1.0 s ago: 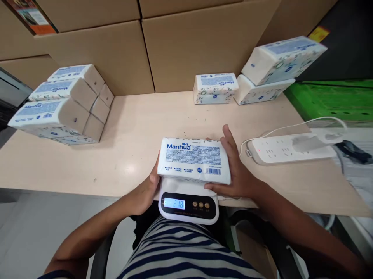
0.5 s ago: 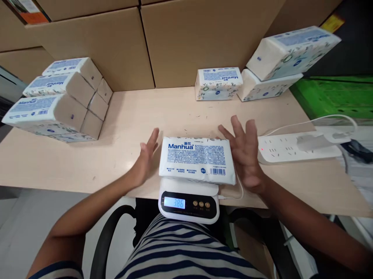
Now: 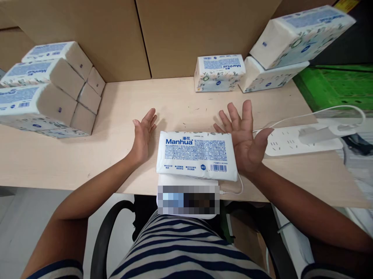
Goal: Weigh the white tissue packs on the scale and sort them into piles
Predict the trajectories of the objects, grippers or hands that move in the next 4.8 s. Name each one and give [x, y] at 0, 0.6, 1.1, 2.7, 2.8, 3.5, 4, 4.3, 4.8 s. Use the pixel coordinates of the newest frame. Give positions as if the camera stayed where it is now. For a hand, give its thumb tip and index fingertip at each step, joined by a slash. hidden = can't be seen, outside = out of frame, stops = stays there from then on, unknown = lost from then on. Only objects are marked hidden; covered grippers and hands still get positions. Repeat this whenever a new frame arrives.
white Manhua tissue pack: [196, 156] [196, 156] [196, 156] [196, 156] [196, 157] [114, 123] [109, 97] [109, 94] [105, 93]
left hand: [131, 118]/[155, 107] [132, 118]/[155, 107] [130, 123]/[154, 111] [73, 168]/[73, 143] [134, 174]/[128, 144] [101, 175]/[94, 161] [97, 180]/[92, 166] [95, 180]/[91, 166] [91, 180]/[89, 166]
right hand: [275, 131]/[245, 96] [266, 134]/[233, 99] [269, 133]/[227, 106] [273, 212]/[269, 115] [223, 218]/[244, 119] [123, 134]/[105, 120] [110, 105]/[108, 96] [110, 104]/[107, 94] [103, 103]/[101, 92]

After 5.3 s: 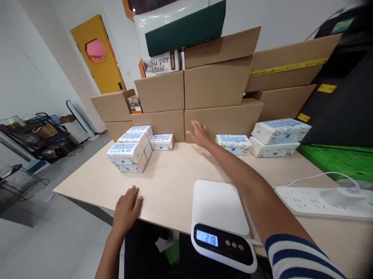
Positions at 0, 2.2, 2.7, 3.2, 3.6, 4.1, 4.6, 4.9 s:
white Manhua tissue pack: [233, 144] [233, 144] [228, 143] [224, 175] [229, 194] [228, 201] [231, 200] [234, 199]
left hand: [140, 197]/[139, 189] [204, 136]/[204, 134] [211, 135]/[224, 137] [202, 174]/[198, 161] [184, 160]/[188, 156] [196, 174]/[203, 165] [197, 177]/[204, 169] [199, 180]/[207, 171]
right hand: [188, 132]/[191, 123] [238, 137]/[237, 137] unknown

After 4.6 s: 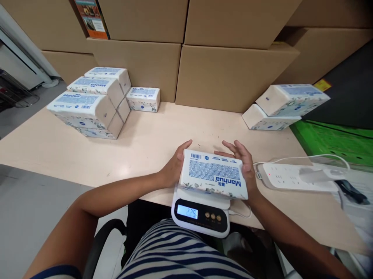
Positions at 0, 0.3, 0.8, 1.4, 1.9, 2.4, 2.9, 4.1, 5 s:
white Manhua tissue pack: [213, 175] [216, 175] [225, 176] [226, 177] [224, 176] [219, 178] [207, 172] stops
left hand: [181, 153]/[190, 140] [184, 157]/[193, 142] [191, 167]/[201, 151] [190, 165]/[197, 144] [189, 159]/[201, 157] [186, 164]/[203, 164] [186, 153]/[199, 151] [178, 132]/[194, 143] unknown
right hand: [245, 164]/[234, 140] [260, 161]/[229, 140] [263, 158]/[235, 141] [262, 157]/[239, 141] [266, 156]/[228, 152] [260, 163]/[226, 158] [250, 160]/[230, 151] [265, 157]/[241, 147] unknown

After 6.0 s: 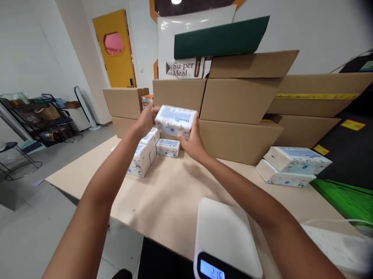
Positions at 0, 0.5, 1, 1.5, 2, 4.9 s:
white Manhua tissue pack: [175, 122] [168, 153] [170, 149] [169, 141] stops
left hand: [155, 97]/[167, 110] [155, 152]/[156, 145] [159, 174]/[162, 171] [160, 174]/[163, 175] [160, 173]/[164, 175] [157, 172]/[160, 172]

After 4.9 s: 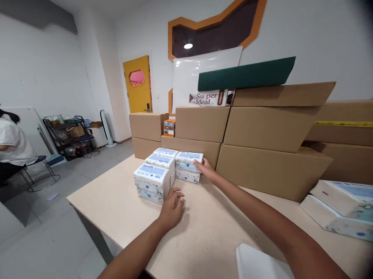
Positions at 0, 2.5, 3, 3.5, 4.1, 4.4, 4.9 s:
white Manhua tissue pack: [345, 198] outside outside [321, 274] [319, 270] stops
left hand: [181, 198]/[184, 199] outside unknown
right hand: [194, 159]/[195, 158] outside outside/[329, 247] outside/[336, 243] outside/[354, 239] outside/[362, 237] outside

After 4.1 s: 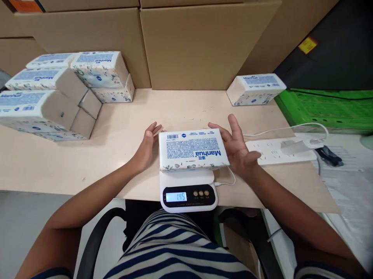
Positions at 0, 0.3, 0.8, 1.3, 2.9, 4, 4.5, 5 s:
white Manhua tissue pack: [193, 150] [193, 150] [193, 150] [193, 150] [193, 150] [120, 136] [109, 121] [105, 116]
left hand: [145, 128]/[157, 121] [141, 127]/[155, 121] [135, 127]/[148, 117] [135, 126]/[149, 118] outside/[24, 122] [92, 138]/[99, 126] [84, 176]/[91, 163] [84, 179]/[92, 165]
right hand: [254, 156]/[229, 113] [267, 135]/[235, 109] [277, 128]/[252, 105] [273, 128]/[245, 106] outside [132, 153]/[143, 114] [116, 129]/[122, 117] [111, 123]/[116, 112]

